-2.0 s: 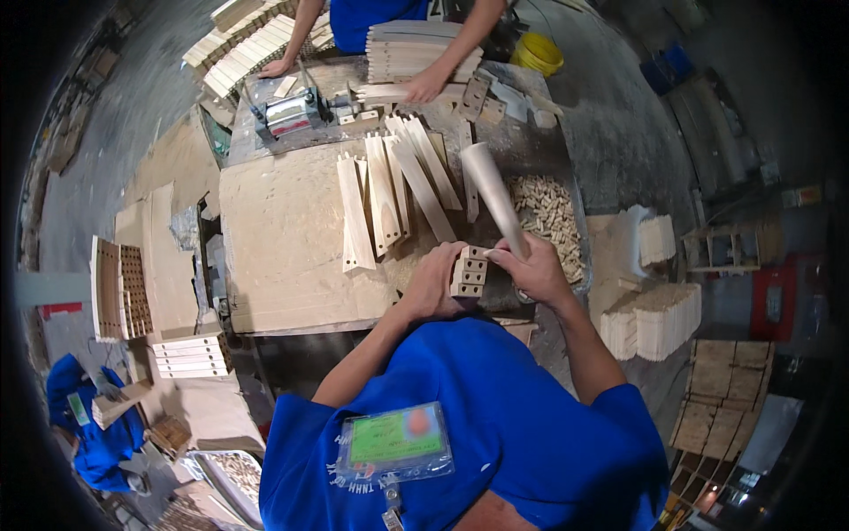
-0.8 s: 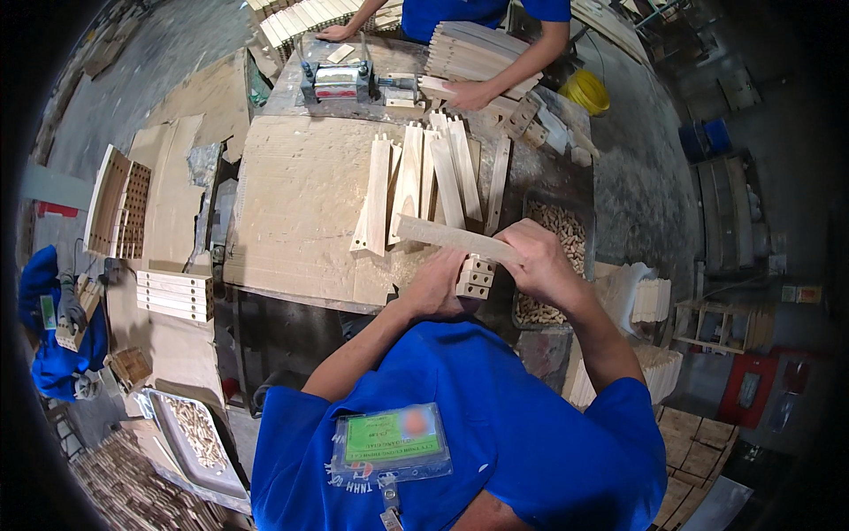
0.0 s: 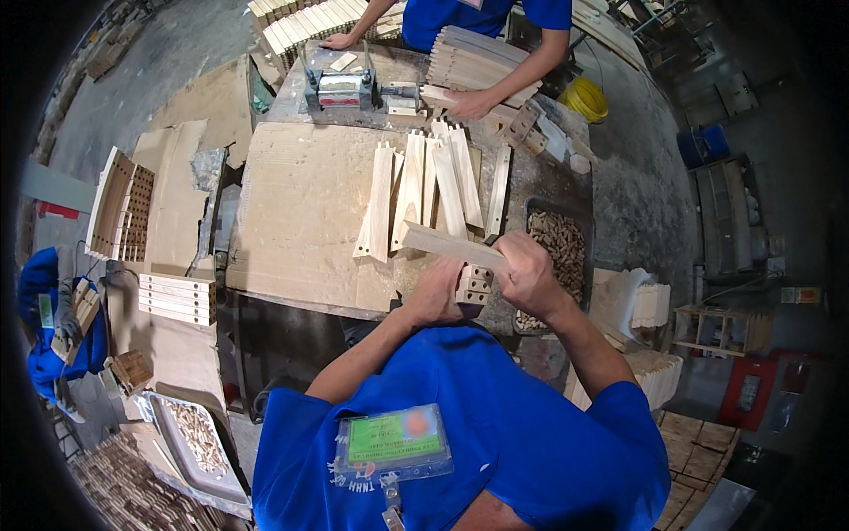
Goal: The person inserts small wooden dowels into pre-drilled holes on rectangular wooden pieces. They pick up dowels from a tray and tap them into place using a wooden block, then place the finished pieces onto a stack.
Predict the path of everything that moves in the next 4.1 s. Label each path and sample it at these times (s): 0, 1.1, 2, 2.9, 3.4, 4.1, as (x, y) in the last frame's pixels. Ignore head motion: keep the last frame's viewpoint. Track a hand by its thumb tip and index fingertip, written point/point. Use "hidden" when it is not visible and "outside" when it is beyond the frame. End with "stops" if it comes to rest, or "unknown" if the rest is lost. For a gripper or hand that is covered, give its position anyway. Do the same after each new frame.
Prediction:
wooden tapping block: (455, 247) (631, 252) (474, 153) (550, 251) (534, 249) (460, 242)
drilled wooden slat bundle: (474, 287) (442, 273) (408, 264) (444, 277) (449, 277) (462, 279)
drilled wooden slat: hidden (440, 248) (413, 194) (434, 187) stops
drilled wooden slat: (476, 273) (440, 259) (413, 249) (455, 266) (459, 265) (471, 267)
drilled wooden slat: (474, 284) (442, 271) (407, 263) (444, 276) (450, 275) (463, 275)
left hand: (476, 299)/(478, 259) (462, 281)/(441, 241) (429, 268)/(411, 241) (456, 294)/(453, 256) (463, 292)/(460, 256) (469, 296)/(471, 259)
right hand: (496, 261)/(499, 255) (540, 293)/(552, 264) (454, 205)/(462, 198) (537, 273)/(540, 281) (526, 273)/(533, 271) (504, 271)/(507, 261)

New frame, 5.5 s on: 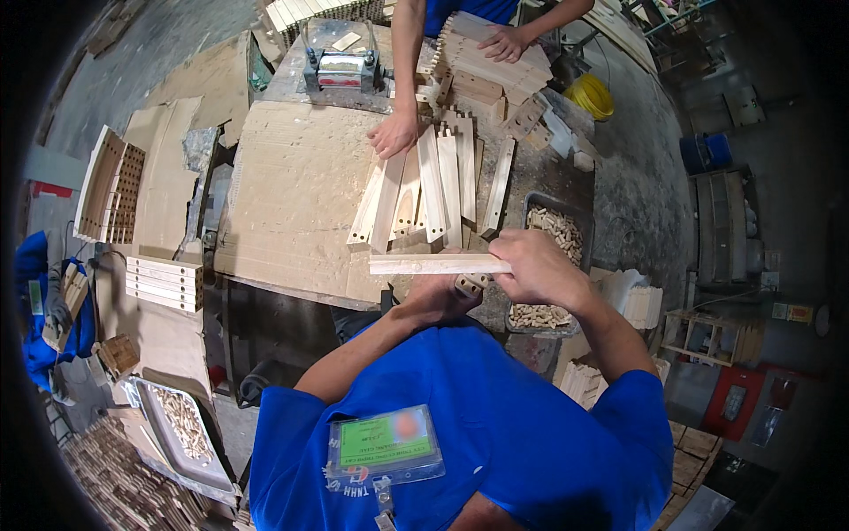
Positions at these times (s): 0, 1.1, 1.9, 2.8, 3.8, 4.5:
wooden tapping block: (440, 264) (456, 250) (574, 251) (555, 227) (477, 230) (490, 210)
drilled wooden slat bundle: (470, 284) (425, 262) (340, 189) (422, 266) (441, 270) (450, 273)
drilled wooden slat: hidden (429, 246) (361, 207) (380, 177) stops
drilled wooden slat: hidden (426, 258) (341, 179) (426, 259) (445, 262) (455, 264)
left hand: (479, 295)/(490, 267) (442, 264)/(432, 235) (367, 188)/(343, 157) (440, 277)/(435, 237) (458, 278)/(452, 246) (463, 285)/(461, 249)
right hand: (501, 270)/(502, 263) (503, 295)/(499, 269) (552, 267)/(552, 268) (534, 245)/(539, 246) (471, 258)/(475, 248) (479, 264)/(498, 244)

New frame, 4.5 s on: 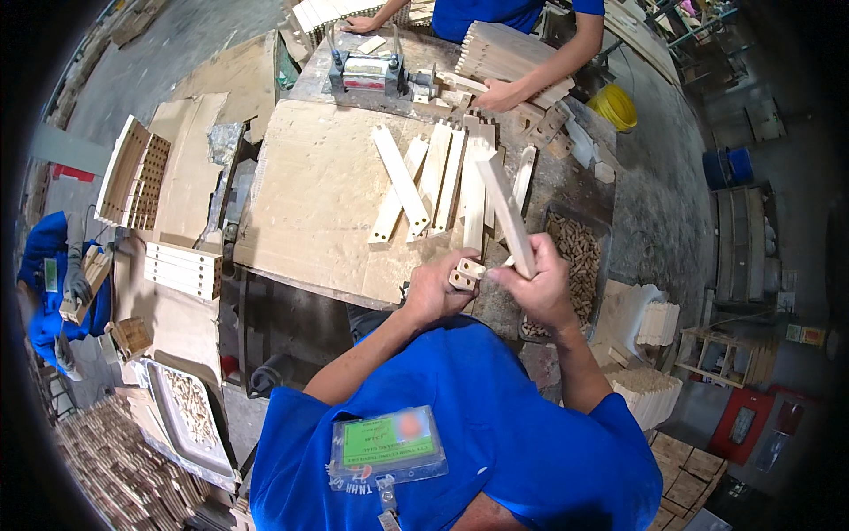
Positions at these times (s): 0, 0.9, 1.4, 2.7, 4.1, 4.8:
wooden tapping block: (505, 216) (423, 255) (457, 203) (535, 256) (547, 270) (543, 281)
drilled wooden slat bundle: (464, 277) (464, 278) (440, 261) hidden (469, 270) (461, 261)
drilled wooden slat: (470, 268) (453, 256) (444, 250) hidden hidden hidden
left hand: (477, 290)/(476, 254) (475, 285)/(470, 258) (458, 266)/(449, 238) (485, 278)/(487, 274) (484, 292)/(484, 290) (491, 273)/(494, 259)
right hand: (492, 269)/(512, 250) (470, 268)/(477, 255) (492, 259)/(489, 234) (501, 302)/(504, 306) (534, 297)/(533, 289) (533, 304)/(533, 302)

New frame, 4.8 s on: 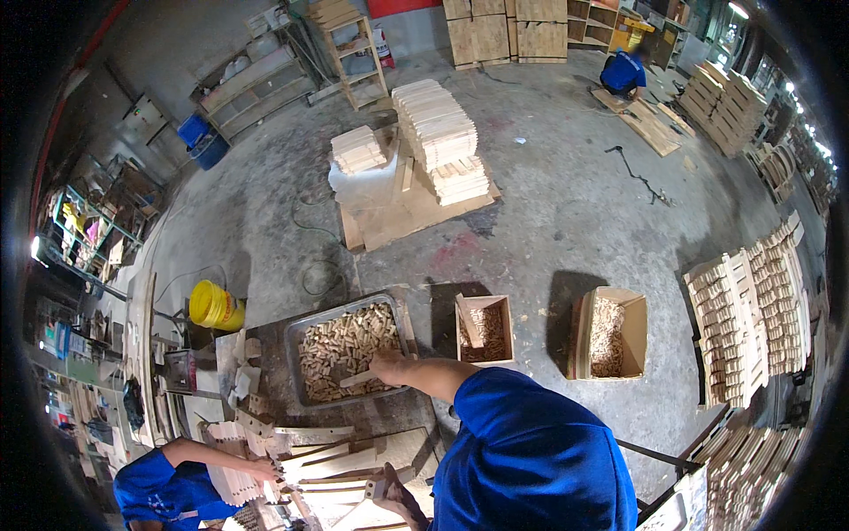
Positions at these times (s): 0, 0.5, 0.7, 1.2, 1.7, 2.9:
wooden tapping block: (363, 377) (363, 365) (359, 419) (344, 445) (383, 499) (363, 511)
drilled wooden slat bundle: (377, 489) (377, 478) (382, 481) (398, 474) (408, 462) (380, 470)
left hand: (372, 464)/(363, 458) (388, 456)/(386, 462) (381, 459)/(382, 464) (398, 461)/(390, 465) (406, 455)/(392, 456) (380, 461)/(372, 465)
right hand: (387, 374)/(386, 371) (369, 383)/(371, 377) (371, 434)/(379, 430) (377, 452)/(377, 449) (385, 471)/(376, 473) (360, 494)/(348, 494)

